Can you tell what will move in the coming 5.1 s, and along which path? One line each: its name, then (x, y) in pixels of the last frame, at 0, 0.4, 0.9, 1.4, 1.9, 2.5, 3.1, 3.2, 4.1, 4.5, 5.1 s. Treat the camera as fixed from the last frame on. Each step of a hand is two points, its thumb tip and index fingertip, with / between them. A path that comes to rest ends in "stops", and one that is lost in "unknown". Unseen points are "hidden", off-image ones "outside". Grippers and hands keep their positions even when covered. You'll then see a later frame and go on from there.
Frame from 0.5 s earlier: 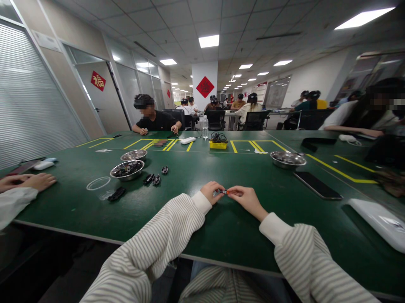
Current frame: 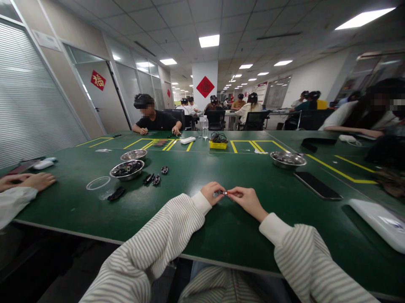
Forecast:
small black and silver metal part: (223, 193) (224, 194) (225, 193) (224, 194) (223, 195) (224, 193) hidden hidden (181, 174) (181, 174) (215, 190)
left hand: (224, 195)/(225, 193) (224, 197)/(225, 195) (224, 197)/(224, 192) (224, 198)/(226, 195) (223, 199)/(224, 195) (223, 196)/(226, 191) (185, 175)/(186, 173) (184, 175)/(185, 171) (228, 198)/(230, 197) (199, 179)/(200, 171) (214, 191)/(216, 183)

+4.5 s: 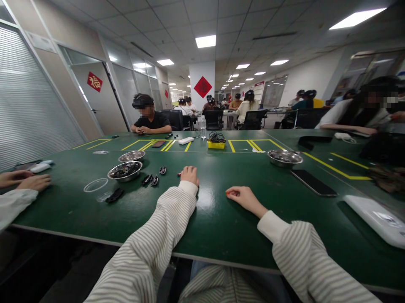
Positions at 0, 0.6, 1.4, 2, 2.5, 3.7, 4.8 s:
small black and silver metal part: (180, 174) (213, 189) (224, 193) (223, 194) (225, 194) hidden (182, 177)
left hand: (197, 179)/(198, 171) (213, 190)/(214, 183) (223, 195)/(226, 191) (224, 197)/(226, 193) (223, 198)/(226, 194) (184, 175)/(184, 170) (224, 205)/(225, 189)

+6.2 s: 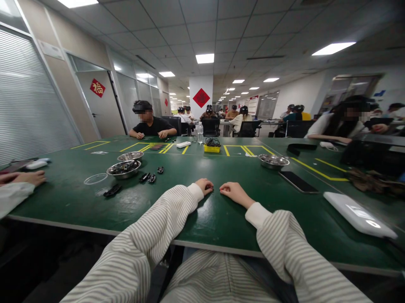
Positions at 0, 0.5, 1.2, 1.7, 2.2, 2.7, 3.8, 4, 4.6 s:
left hand: (211, 191)/(213, 187) (214, 193)/(214, 191) (214, 190)/(216, 188) (215, 191)/(216, 188) (216, 190)/(216, 187) (217, 190)/(217, 187) (217, 191)/(221, 188) (210, 184)/(212, 182) (183, 172)/(182, 172)

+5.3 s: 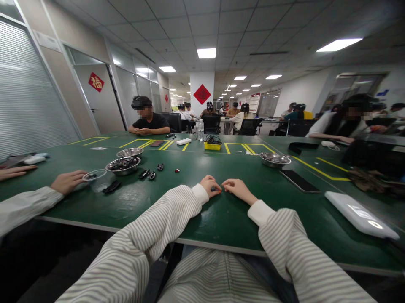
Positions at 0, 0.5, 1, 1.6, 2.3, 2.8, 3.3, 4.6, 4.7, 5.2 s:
small black and silver metal part: (177, 171) (190, 177) (204, 182) (214, 184) (214, 183) (214, 185) hidden (181, 172) (181, 172) (195, 178)
left hand: (219, 193)/(220, 191) (191, 173)/(194, 169) (203, 183)/(205, 180) (214, 185)/(215, 183) (214, 187)/(215, 183) (215, 188)/(215, 184) (205, 180)/(207, 178) (220, 195)/(221, 193) (221, 197)/(222, 194) (184, 173)/(186, 169)
right hand: (224, 187)/(222, 187) (218, 191)/(217, 187) (217, 188)/(217, 187) (218, 186)/(217, 184) (218, 186)/(218, 185) (218, 186)/(217, 185) (219, 187)/(216, 186) (226, 183)/(221, 182) (226, 183)/(221, 182) (222, 194)/(220, 193)

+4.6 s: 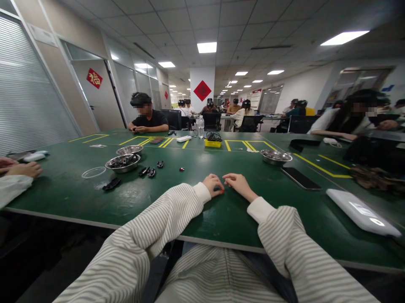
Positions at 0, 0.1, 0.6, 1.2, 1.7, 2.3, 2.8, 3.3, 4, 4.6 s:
small black and silver metal part: (182, 169) (182, 169) (196, 176) (217, 186) (216, 185) (215, 184) (219, 184) hidden hidden hidden
left hand: (221, 193)/(222, 191) (222, 194)/(223, 191) (185, 171)/(186, 166) (217, 189)/(217, 186) (216, 188)/(217, 185) (218, 187)/(217, 185) (217, 187)/(221, 185) (185, 170)/(186, 169) (186, 170)/(187, 170) (181, 169)/(182, 169)
right hand: (227, 181)/(222, 179) (227, 180)/(222, 180) (223, 192)/(221, 190) (221, 188)/(220, 186) stops

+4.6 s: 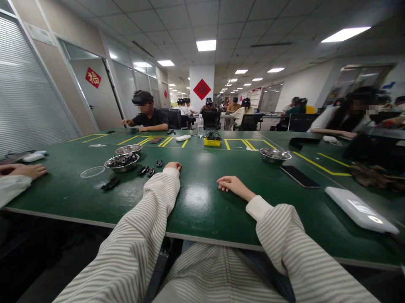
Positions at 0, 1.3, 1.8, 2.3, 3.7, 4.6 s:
small black and silver metal part: hidden hidden (195, 174) (208, 183) (215, 187) (215, 187)
left hand: (180, 168)/(181, 168) (186, 170)/(189, 169) (196, 175)/(197, 173) (207, 186)/(211, 180) (214, 190)/(215, 188) (213, 190)/(215, 188)
right hand: (219, 184)/(217, 183) (226, 192)/(225, 191) (228, 185)/(226, 184) (226, 183)/(220, 176) (224, 187)/(220, 183) (223, 185)/(220, 181)

